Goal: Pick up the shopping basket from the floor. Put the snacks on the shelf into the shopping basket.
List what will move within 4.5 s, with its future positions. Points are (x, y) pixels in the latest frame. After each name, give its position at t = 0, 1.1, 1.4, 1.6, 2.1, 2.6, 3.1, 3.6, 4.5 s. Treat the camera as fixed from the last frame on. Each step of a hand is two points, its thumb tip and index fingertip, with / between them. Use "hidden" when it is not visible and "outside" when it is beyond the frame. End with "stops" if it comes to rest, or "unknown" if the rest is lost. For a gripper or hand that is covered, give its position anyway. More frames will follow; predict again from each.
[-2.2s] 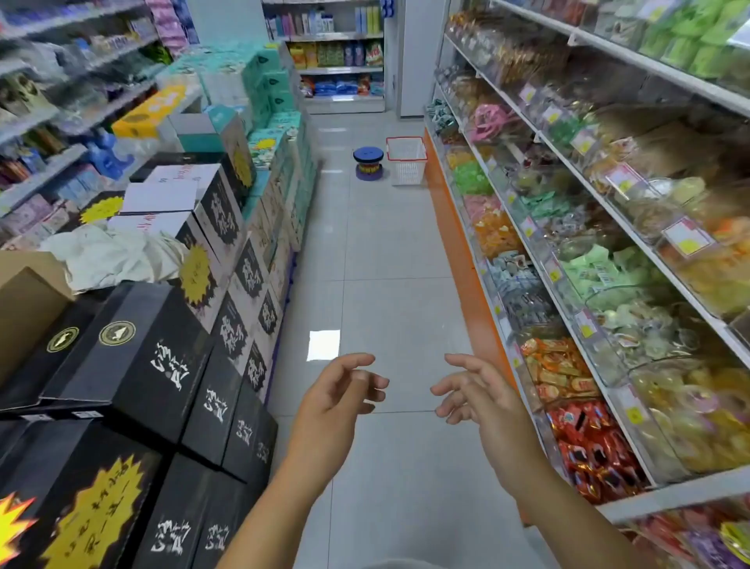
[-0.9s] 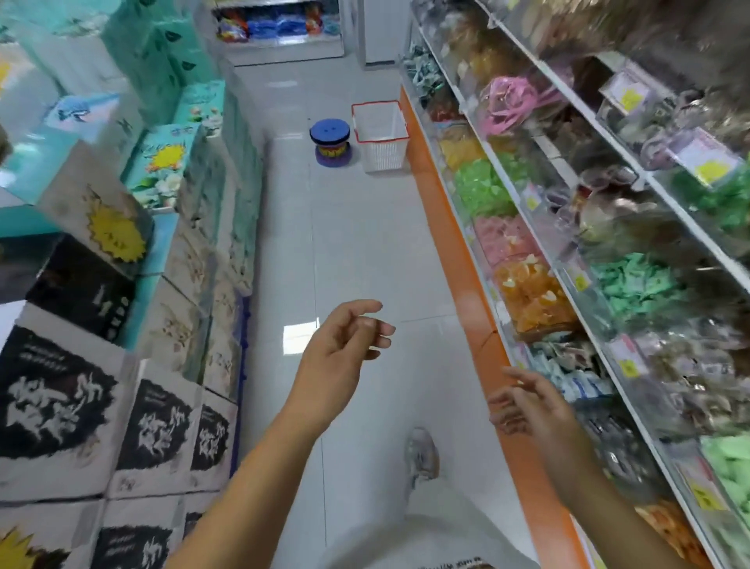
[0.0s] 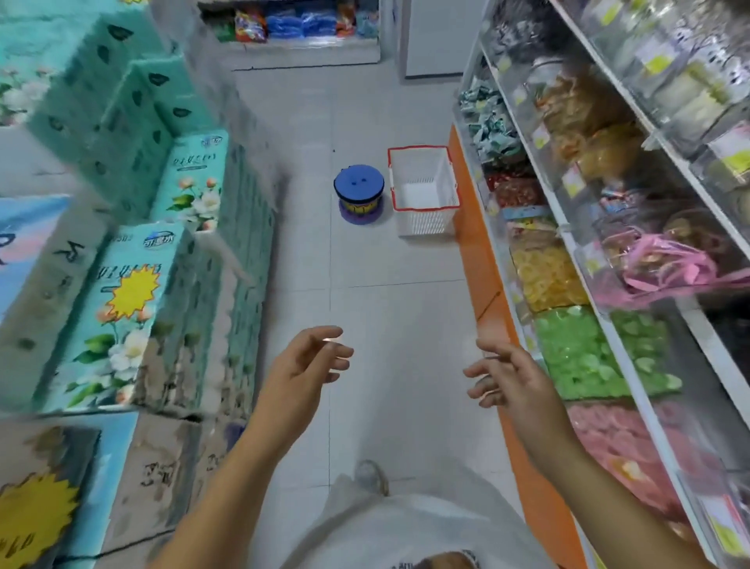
first handful of small green-white snack packets: hidden hidden hidden hidden hidden hidden hidden (474, 97) (433, 181)
second handful of small green-white snack packets: hidden hidden hidden hidden hidden hidden hidden (489, 107) (434, 203)
left hand: (334, 346)/(343, 334) (339, 57)/(347, 54) (382, 2)/(390, 0) (422, 4)/(429, 7) (449, 30)/(453, 32) (476, 86)/(483, 92) (484, 125)/(505, 115) (475, 104)/(486, 96) (429, 193)/(434, 192)
right hand: (490, 362)/(476, 345) (423, 51)/(419, 39) (436, 49)/(434, 42) (456, 62)/(454, 55) (479, 65)/(477, 60) (480, 109)/(488, 111) (489, 132)/(506, 122) (482, 112)/(493, 103) (433, 205)/(429, 209)

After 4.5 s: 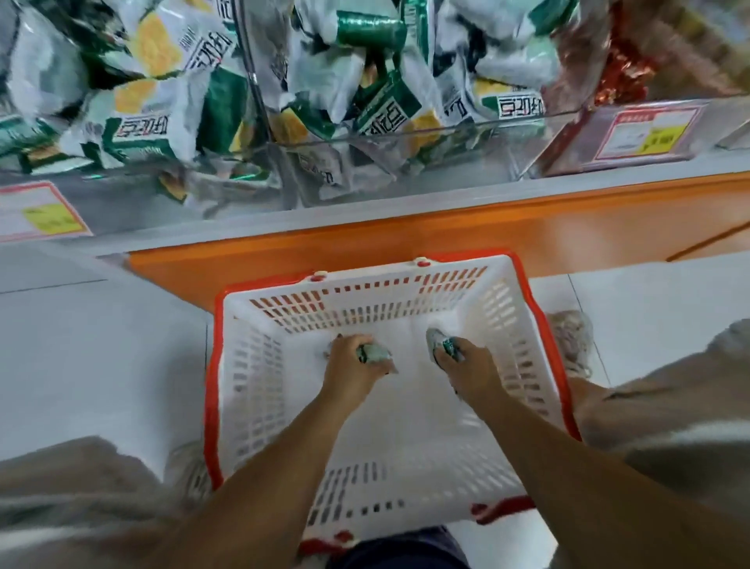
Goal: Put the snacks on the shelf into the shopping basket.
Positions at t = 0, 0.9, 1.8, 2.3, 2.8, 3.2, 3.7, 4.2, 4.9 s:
second handful of small green-white snack packets: (444, 347) (433, 336) stops
third handful of small green-white snack packets: hidden hidden outside (384, 29) outside (397, 268) (394, 384) (403, 362) (420, 379)
fourth handful of small green-white snack packets: hidden hidden outside (478, 2) outside (487, 259) (458, 371) (453, 366) (453, 389)
left hand: (398, 364)/(382, 348) (399, 319)/(396, 295) (431, 102)/outside (419, 79)/outside (400, 40)/outside (422, 296)/(392, 271) (401, 388)/(384, 385) (410, 366)/(392, 347) (481, 110)/(490, 34)
right hand: (438, 352)/(445, 361) (449, 304)/(449, 291) (464, 85)/outside (464, 74)/outside (495, 48)/outside (451, 279)/(469, 213) (441, 386)/(458, 368) (438, 393)/(457, 364) (545, 104)/(543, 61)

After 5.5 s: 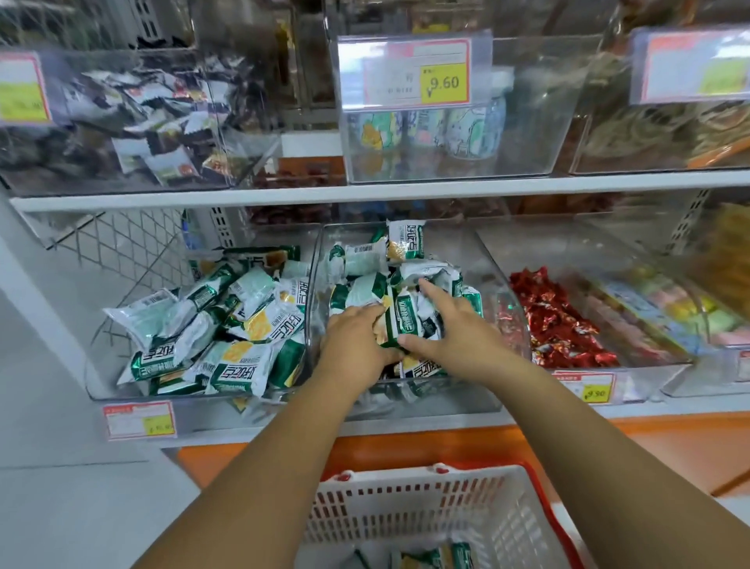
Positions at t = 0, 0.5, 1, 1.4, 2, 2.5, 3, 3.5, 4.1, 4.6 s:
large green biscuit pack: (402, 317) (393, 306) (406, 324) (437, 434) (413, 514) outside outside (334, 560) (329, 562) (313, 549)
small green-white snack packet: hidden (435, 304) (450, 382) (483, 471) outside hidden hidden hidden hidden hidden
left hand: (405, 349)/(383, 302) (394, 315)/(387, 289) (383, 389)/(382, 340) (371, 492)/(377, 439) outside/(356, 522) outside/(348, 558) outside outside outside outside
right hand: (397, 339)/(418, 276) (433, 306)/(439, 279) (459, 387)/(461, 345) (493, 472)/(489, 442) outside/(475, 566) (411, 534)/(417, 533) outside/(365, 544) outside/(360, 520) outside/(359, 545) (343, 560)/(336, 516)

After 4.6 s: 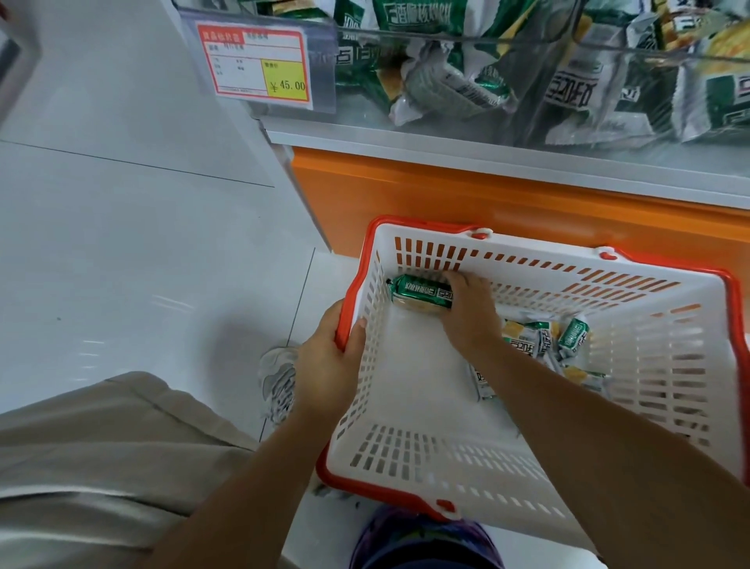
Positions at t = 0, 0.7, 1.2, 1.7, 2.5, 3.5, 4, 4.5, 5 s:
large green biscuit pack: (422, 293) (464, 295) stops
fifth handful of small green-white snack packets: hidden hidden outside outside outside (602, 284) (515, 404) (516, 431) hidden
sixth handful of small green-white snack packets: hidden outside outside outside outside outside (575, 417) (586, 443) hidden
left hand: (364, 318)/(355, 300) outside outside outside outside (588, 289)/(567, 242) (526, 416)/(509, 383) (542, 389)/(536, 356) outside
right hand: (446, 309)/(444, 273) outside outside outside outside outside (559, 422)/(575, 403) (604, 398)/(613, 370) outside

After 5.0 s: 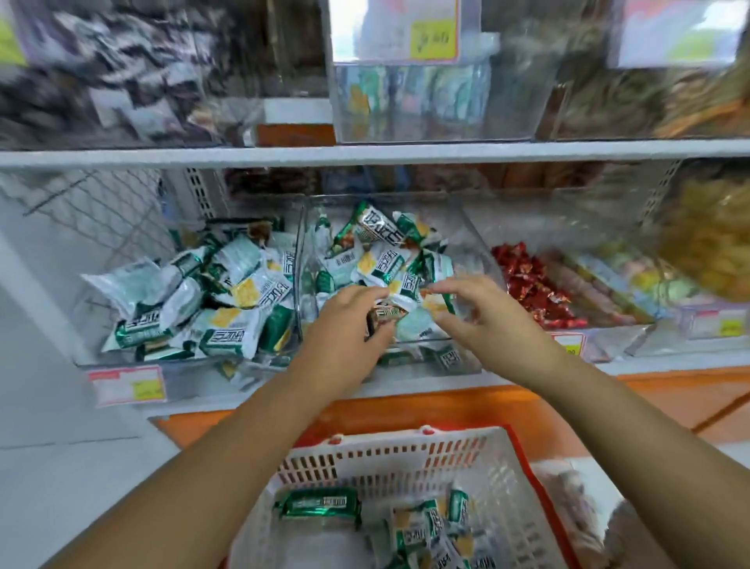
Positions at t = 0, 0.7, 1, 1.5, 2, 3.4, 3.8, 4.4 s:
seventh handful of small green-white snack packets: (381, 265) (388, 268) (399, 276) (401, 270) (390, 221) hidden hidden hidden
eighth handful of small green-white snack packets: (417, 324) (403, 322) (409, 315) (406, 317) (426, 297) hidden hidden hidden
large green and yellow biscuit pack: hidden hidden hidden hidden hidden (411, 316) (404, 315) (407, 267)
left hand: (394, 319)/(391, 284) (399, 282)/(372, 253) (410, 294)/(388, 262) (421, 293)/(393, 262) (405, 239)/(377, 196) (382, 360)/(390, 330) (323, 315)/(287, 266) (318, 303)/(290, 256)
right hand: (434, 314)/(424, 286) (403, 332)/(399, 305) (410, 327)/(416, 300) (406, 313)/(412, 297) (426, 271)/(431, 264) (452, 342)/(437, 330) (416, 317)/(441, 292) (429, 260)/(441, 214)

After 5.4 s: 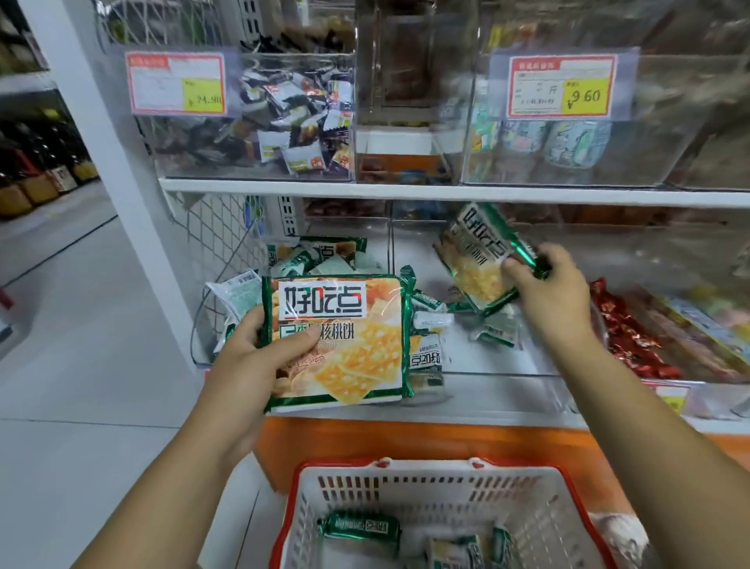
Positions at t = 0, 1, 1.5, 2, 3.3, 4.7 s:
large green and yellow biscuit pack: (337, 340) (253, 556) (351, 561) outside hidden outside
large green and yellow biscuit pack: (483, 256) (360, 558) (352, 556) (342, 555) stops
handful of green-white snack bags: hidden hidden hidden hidden (280, 299) (252, 271)
handful of green-white snack bags: hidden hidden hidden hidden (315, 284) (326, 253)
left hand: (321, 339)/(308, 311) outside/(232, 528) (316, 559)/(306, 513) outside/(286, 568) (304, 322)/(273, 266) (270, 293)/(242, 248)
right hand: (506, 259)/(517, 250) outside/(381, 544) (372, 537)/(380, 509) outside (300, 324)/(311, 257) (318, 276)/(327, 214)

